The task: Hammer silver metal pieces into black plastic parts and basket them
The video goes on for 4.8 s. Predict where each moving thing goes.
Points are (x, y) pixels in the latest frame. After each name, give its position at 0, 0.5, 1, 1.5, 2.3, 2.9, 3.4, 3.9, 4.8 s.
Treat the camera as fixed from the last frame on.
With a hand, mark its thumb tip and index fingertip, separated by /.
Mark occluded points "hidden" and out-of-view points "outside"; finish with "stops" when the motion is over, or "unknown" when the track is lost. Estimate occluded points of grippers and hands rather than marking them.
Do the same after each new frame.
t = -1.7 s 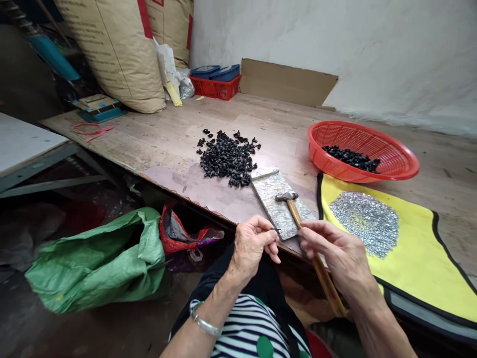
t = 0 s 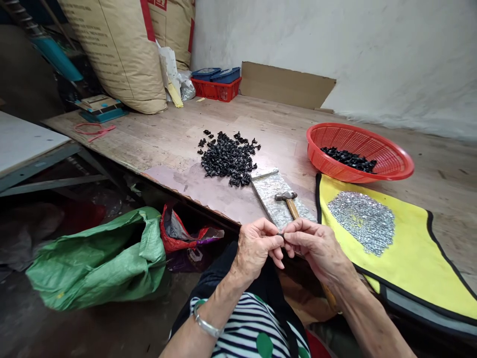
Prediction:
wooden-handled hammer: (295, 215) (295, 215) (295, 215) (295, 215) (295, 215) (295, 215) (295, 215) (295, 215) (304, 223)
small black plastic part: (281, 235) (285, 234) (266, 216) (249, 202) (270, 220) (276, 213) (275, 213) (273, 214) (268, 206)
left hand: (286, 238)/(280, 238) (287, 234)/(281, 234) (270, 218)/(263, 219) (254, 205)/(247, 204) (275, 220)/(266, 221) (281, 212)/(273, 213) (279, 214)/(275, 214) (276, 215)/(272, 215) (268, 208)/(264, 206)
right hand: (284, 236)/(288, 236) (291, 233)/(291, 231) (300, 252)/(298, 253) (321, 314)/(309, 301) (353, 211)/(356, 219) (282, 211)/(281, 215) (279, 211)/(280, 213) (277, 213)/(279, 214) (300, 231)/(307, 240)

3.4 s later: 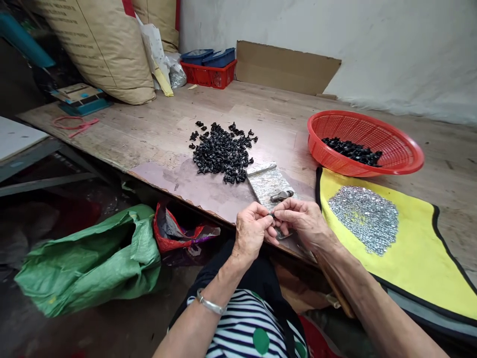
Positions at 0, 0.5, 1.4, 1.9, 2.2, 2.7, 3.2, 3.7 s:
wooden-handled hammer: (306, 235) (306, 235) (303, 226) (295, 228) (293, 229) (315, 221) (290, 229) (297, 227)
small black plastic part: (271, 215) (270, 216) (264, 207) stops
left hand: (276, 217)/(271, 217) (273, 218)/(268, 218) (264, 209)/(260, 207) (264, 210)/(260, 209) stops
right hand: (275, 213)/(277, 214) (273, 215)/(275, 216) (298, 235)/(306, 244) (300, 238)/(298, 236) (300, 238)/(298, 224) (305, 239)/(307, 215) (298, 242)/(297, 223) (294, 233)/(292, 221)

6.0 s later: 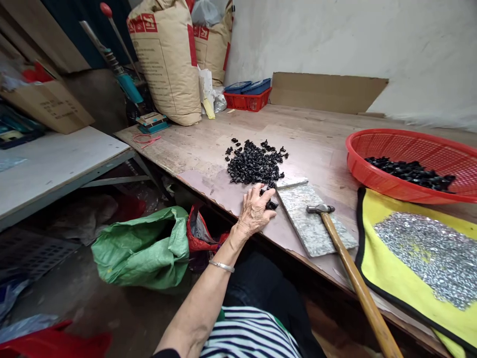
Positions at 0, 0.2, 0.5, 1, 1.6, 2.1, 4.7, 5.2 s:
wooden-handled hammer: (344, 254) (344, 254) (344, 254) (344, 254) (344, 254) (338, 245) (345, 234) (345, 234)
small black plastic part: hidden hidden hidden hidden hidden hidden (304, 228) (320, 243)
left hand: (274, 211)/(275, 192) (273, 206)/(270, 188) (269, 202)/(269, 192) (263, 203)/(264, 195) (298, 220)/(295, 211) (298, 233)/(303, 218) (307, 226)/(302, 226) (322, 238)/(316, 241)

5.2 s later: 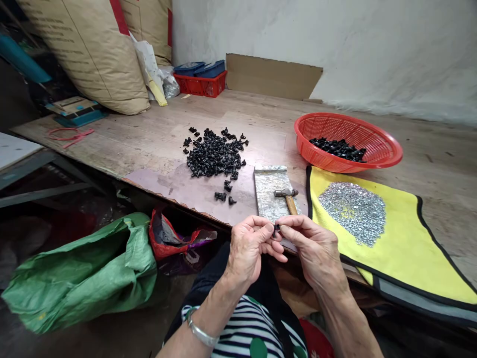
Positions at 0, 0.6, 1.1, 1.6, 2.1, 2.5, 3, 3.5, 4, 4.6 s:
wooden-handled hammer: (294, 213) (294, 213) (294, 213) (294, 213) (294, 213) (300, 227) (304, 226) (294, 221) (297, 217) (288, 220)
small black plastic part: (276, 228) (274, 234) (275, 235) (278, 237) (267, 229) (257, 209) (258, 206) stops
left hand: (276, 223)/(273, 226) (277, 227)/(273, 234) (276, 235)/(274, 237) (282, 240)/(278, 240) (269, 229)/(263, 228) (261, 207)/(254, 207) (261, 205)/(255, 205) (262, 208)/(255, 206) stops
right hand: (281, 226)/(281, 225) (278, 233)/(279, 233) (277, 236)/(281, 235) (281, 238)/(285, 238) (291, 223)/(293, 224) (299, 228)/(309, 232) (302, 230)/(311, 243) (300, 230)/(295, 221) (301, 230)/(298, 212) (300, 233)/(297, 214)

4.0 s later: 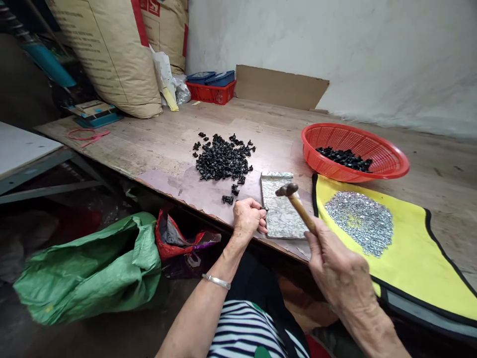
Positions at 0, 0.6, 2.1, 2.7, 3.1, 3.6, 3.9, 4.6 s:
wooden-handled hammer: (308, 221) (299, 222) (302, 228) (304, 233) stops
small black plastic part: (266, 210) (267, 209) (259, 221) (275, 234) (276, 243) (277, 245) hidden hidden
left hand: (270, 211)/(263, 210) (267, 213)/(263, 211) (260, 222)/(257, 216) (276, 239)/(271, 234) (276, 246)/(273, 244) (279, 248)/(278, 242) (265, 244)/(266, 243) (240, 208)/(240, 205)
right hand: (309, 235)/(307, 217) (309, 238)/(305, 219) (304, 235)/(303, 233) (290, 241)/(285, 236) (282, 249)/(275, 248) (283, 241)/(284, 256) (342, 165)/(333, 178) (349, 228)/(348, 233)

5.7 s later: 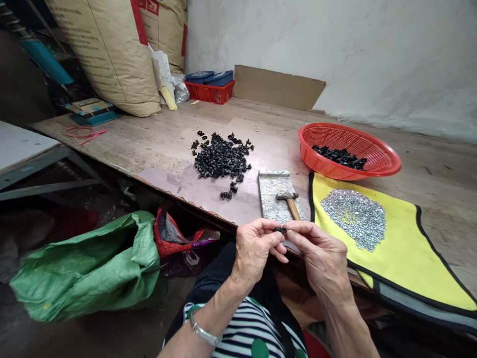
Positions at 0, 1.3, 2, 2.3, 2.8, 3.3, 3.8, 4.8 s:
wooden-handled hammer: (297, 218) (297, 218) (301, 230) (302, 231) (303, 225) (307, 220) (292, 224) (302, 245)
small black plastic part: (281, 230) (279, 237) (267, 218) (263, 207) stops
left hand: (287, 233)/(284, 227) (282, 238)/(276, 237) (270, 218)/(264, 216) (267, 206)/(260, 205) (265, 209)/(261, 206) stops
right hand: (288, 232)/(289, 228) (283, 237)/(286, 236) (297, 226)/(304, 227) (297, 235)/(310, 238) (302, 237)/(305, 243) (303, 238)/(302, 231) (300, 238)/(298, 233) (273, 206)/(271, 211)

